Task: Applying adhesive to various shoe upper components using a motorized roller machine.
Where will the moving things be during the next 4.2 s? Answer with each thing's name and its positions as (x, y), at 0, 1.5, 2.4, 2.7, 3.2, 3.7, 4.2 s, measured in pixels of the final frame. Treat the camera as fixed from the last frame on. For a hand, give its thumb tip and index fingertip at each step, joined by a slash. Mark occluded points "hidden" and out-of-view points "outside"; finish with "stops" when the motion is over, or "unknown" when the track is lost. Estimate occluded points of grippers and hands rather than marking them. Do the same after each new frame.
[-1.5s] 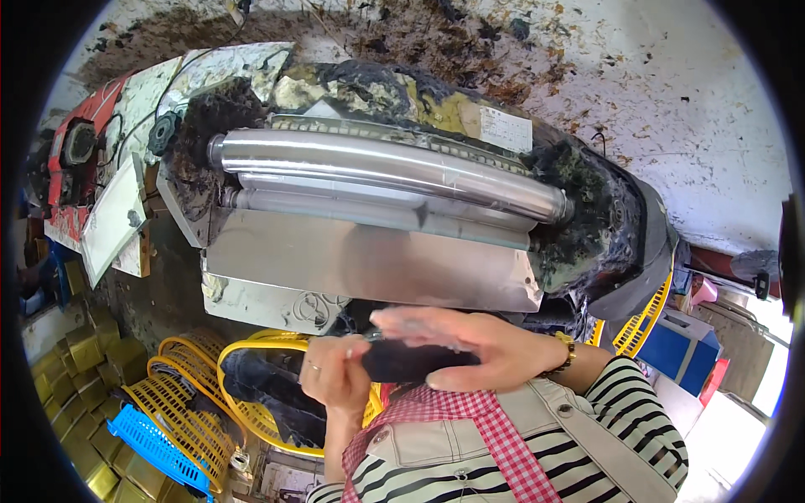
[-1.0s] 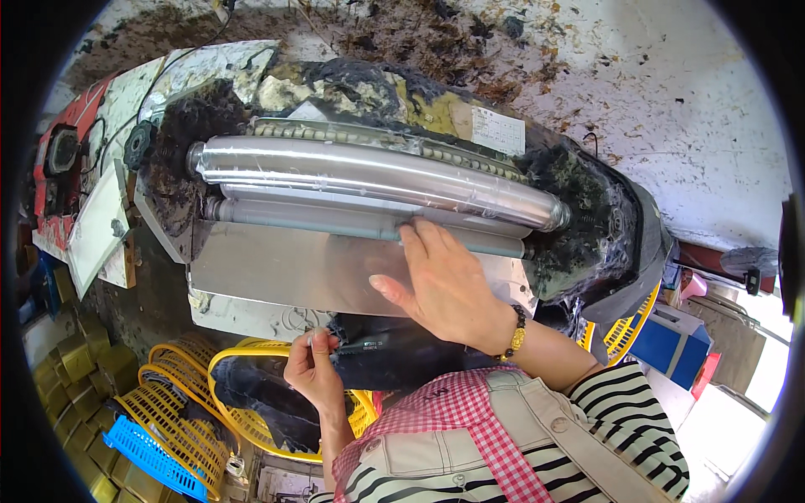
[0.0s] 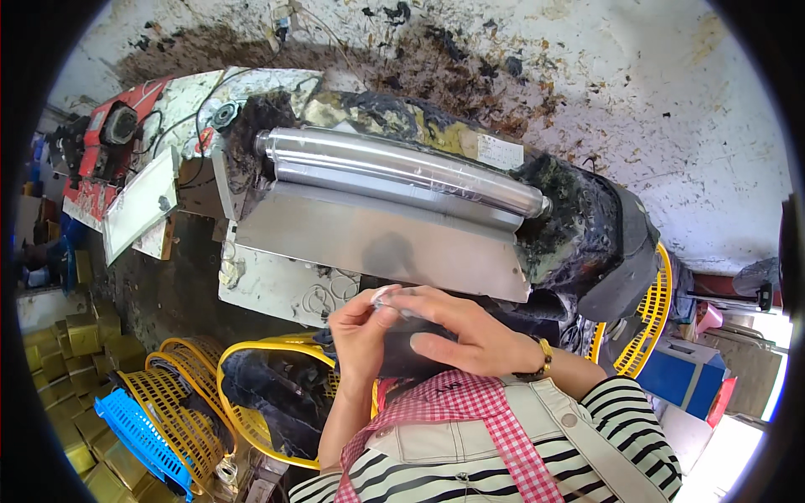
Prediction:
left hand: (387, 303)/(388, 286) (413, 298)/(402, 273) (257, 299)/(258, 303) (343, 301)/(327, 278) (347, 307)/(348, 299) (371, 301)/(373, 295) (226, 265)/(212, 278)
right hand: (416, 348)/(392, 297) (486, 246)/(427, 270) (474, 274)/(465, 253) (466, 251)/(409, 268) (422, 286)/(388, 301) (407, 262)/(360, 319) (417, 339)/(389, 316)

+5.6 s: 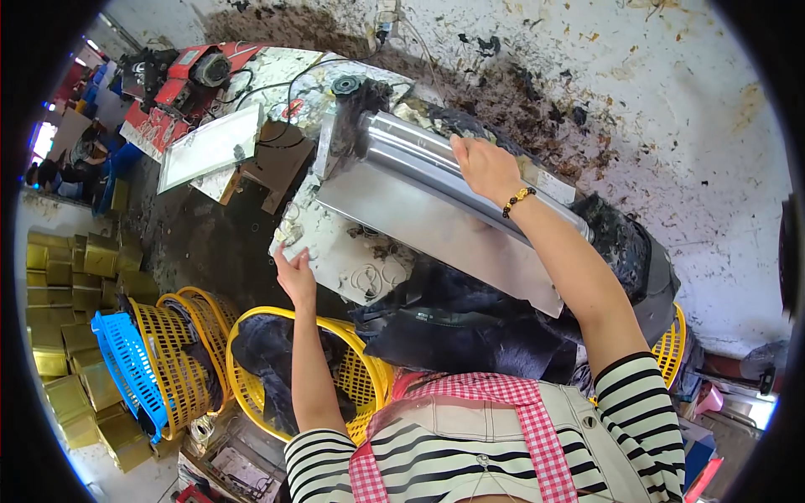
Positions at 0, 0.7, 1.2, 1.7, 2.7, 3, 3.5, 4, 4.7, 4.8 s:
dark fleece-lined shoe upper: (465, 340) (465, 340) (465, 340) (465, 340) (496, 351) (475, 296) (479, 269) (474, 276) (495, 241) (498, 232)
left hand: (304, 255)/(283, 241) (274, 224)/(274, 223) (251, 232)/(268, 216) (252, 255)/(280, 232) (468, 324)/(459, 318) (436, 254)/(412, 264) (433, 222)/(416, 227) (463, 271)/(467, 244) (473, 267)/(454, 230) (477, 265)/(457, 226)
right hand: (456, 140)/(468, 159) (393, 115)/(408, 127) (262, 236)/(258, 215) (260, 241)/(272, 246) (526, 347)/(528, 313) (512, 232)/(529, 201) (492, 160)/(494, 170) (491, 263)/(491, 227) (502, 165)/(516, 170) (516, 172)/(524, 162)

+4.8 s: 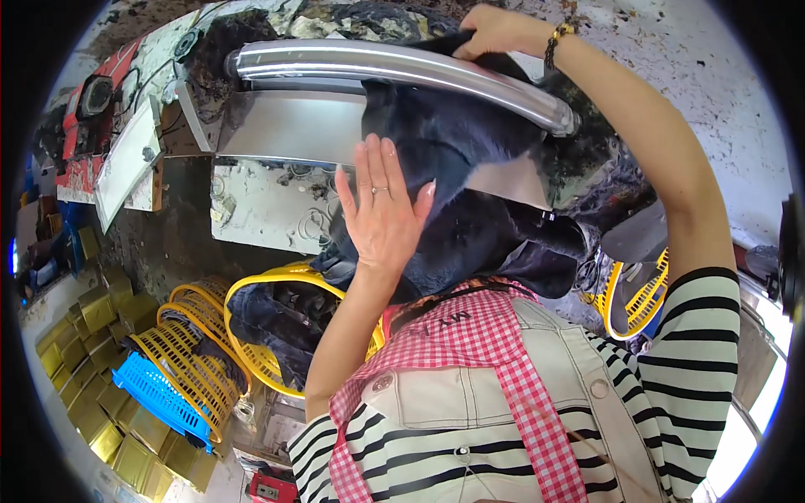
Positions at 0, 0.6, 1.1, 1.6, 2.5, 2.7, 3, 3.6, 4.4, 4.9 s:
dark fleece-lined shoe upper: (443, 136) (410, 179) outside (440, 1) outside hidden hidden hidden hidden hidden
dark fleece-lined shoe upper: (459, 239) (459, 239) (442, 248) (446, 167) (414, 67) (456, 26) outside (667, 59) hidden hidden
dark fleece-lined shoe upper: hidden hidden hidden hidden (455, 237) (455, 237) (442, 240) (434, 236) (441, 298) (415, 193)
left hand: (427, 182)/(386, 143) (418, 204)/(364, 184) (376, 227)/(368, 218) (364, 129)/(334, 112) (412, 216)/(384, 192) (442, 206)/(403, 177) (423, 219)/(381, 183) (383, 224)/(378, 210) (376, 274)/(365, 269) (346, 148)/(329, 153)
right hand: (451, 54)/(461, 40) (480, 79)/(489, 55) unknown

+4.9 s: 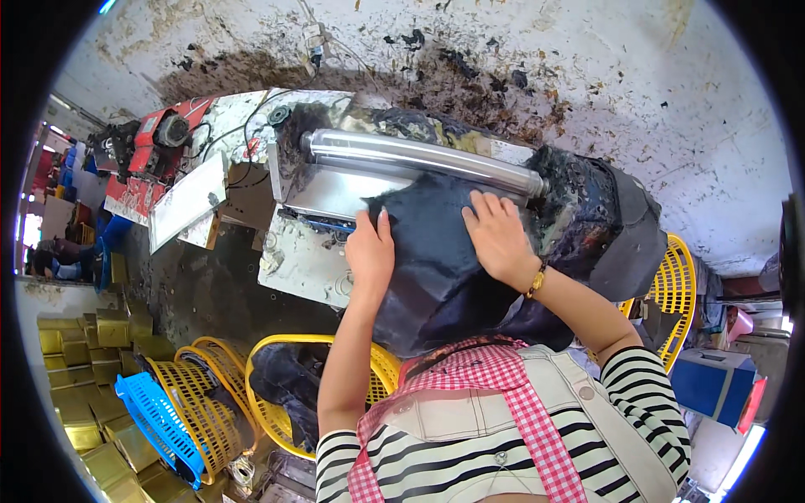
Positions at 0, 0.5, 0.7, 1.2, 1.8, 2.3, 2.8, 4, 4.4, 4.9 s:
dark fleece-lined shoe upper: (430, 245) (446, 219) (437, 211) (423, 200) (475, 100) (461, 83) (441, 95) hidden hidden hidden
dark fleece-lined shoe upper: hidden (472, 291) (472, 291) (472, 291) (454, 256) (442, 246) (450, 192) (496, 80) (507, 92) (459, 119)
dark fleece-lined shoe upper: hidden hidden hidden hidden hidden hidden (485, 288) (452, 261) (448, 251) (441, 215)
left hand: (382, 216)/(369, 220) (429, 215)/(408, 190) (433, 224)/(402, 198) (474, 290)/(464, 266) (415, 247)/(407, 249) (395, 221)/(394, 233) (429, 244)/(408, 215) (408, 241)/(395, 251) (401, 225)/(386, 233) (436, 247)/(415, 217)
right hand: (477, 229)/(468, 211) (419, 143)/(438, 142) (403, 144)/(425, 146) (415, 127)/(444, 101) (486, 50)/(497, 33) (500, 29)/(484, 15) (457, 124)/(472, 110) (546, 30)/(536, 10) (524, 58)/(523, 57) (452, 151)/(488, 149)

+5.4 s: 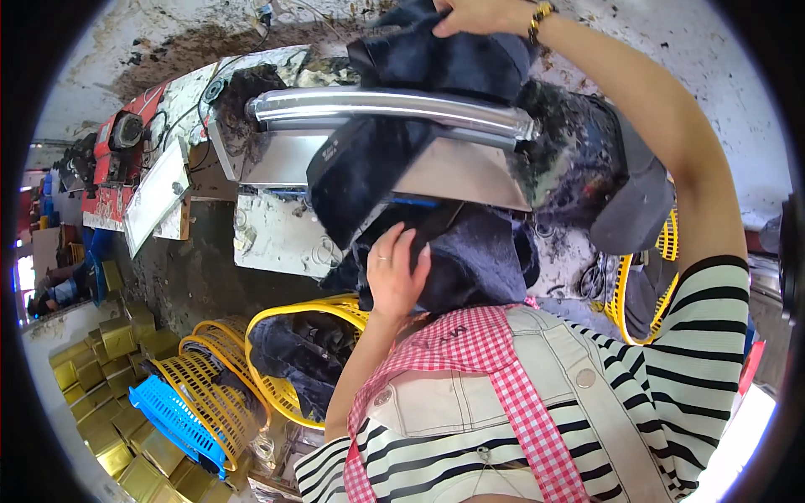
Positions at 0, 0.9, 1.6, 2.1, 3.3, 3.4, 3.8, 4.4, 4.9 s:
dark fleece-lined shoe upper: (402, 126) (488, 14) (709, 193) hidden hidden hidden hidden hidden hidden
dark fleece-lined shoe upper: (459, 258) (421, 279) (439, 268) (450, 270) (405, 262) (412, 257) (434, 259) (428, 201) (433, 152)
left hand: (424, 244)/(403, 221) (389, 265)/(395, 236) (394, 268)/(391, 238) (421, 253)/(417, 238) (450, 273)/(447, 260) (453, 280)/(452, 265) (375, 241)/(373, 242) (371, 178)/(360, 160) (436, 194)/(401, 161)
right hand: (435, 31)/(443, 13) outside (722, 231)/(729, 208) (675, 222)/(680, 206) (285, 87)/(312, 92) (286, 79)/(303, 75) (461, 226)/(440, 171) (446, 148)/(441, 126) (446, 67)/(455, 53)

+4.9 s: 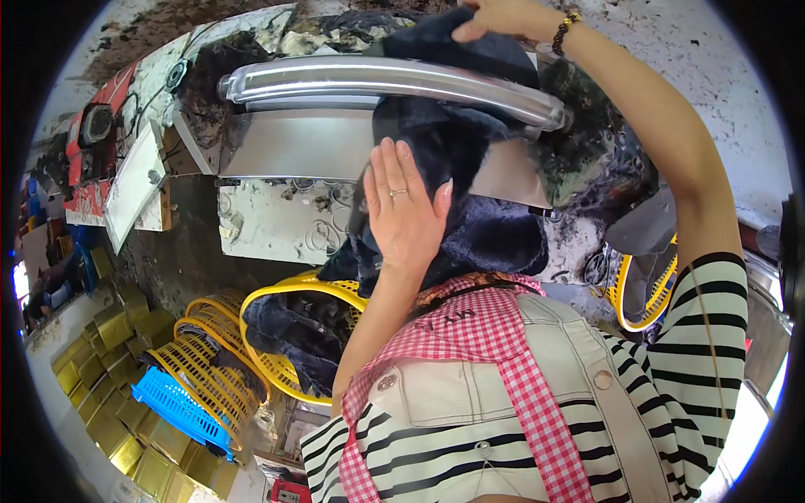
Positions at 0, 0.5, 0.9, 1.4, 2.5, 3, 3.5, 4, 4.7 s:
dark fleece-lined shoe upper: (440, 132) (407, 133) outside outside outside hidden hidden hidden hidden
dark fleece-lined shoe upper: (484, 241) (469, 231) (462, 247) (457, 256) (433, 114) (445, 50) outside outside outside
dark fleece-lined shoe upper: hidden hidden hidden hidden (477, 243) (477, 243) (481, 249) (455, 225) (432, 218)
left hand: (443, 180)/(403, 143) (463, 216)/(445, 206) (430, 236)/(430, 221) (400, 208)/(411, 214) (412, 176)/(374, 149) (483, 219)/(451, 190) (486, 251)/(488, 237) (394, 189)/(381, 209) (364, 189)/(358, 212)
right hand: (457, 32)/(467, 16) (472, 72)/(495, 32) unknown

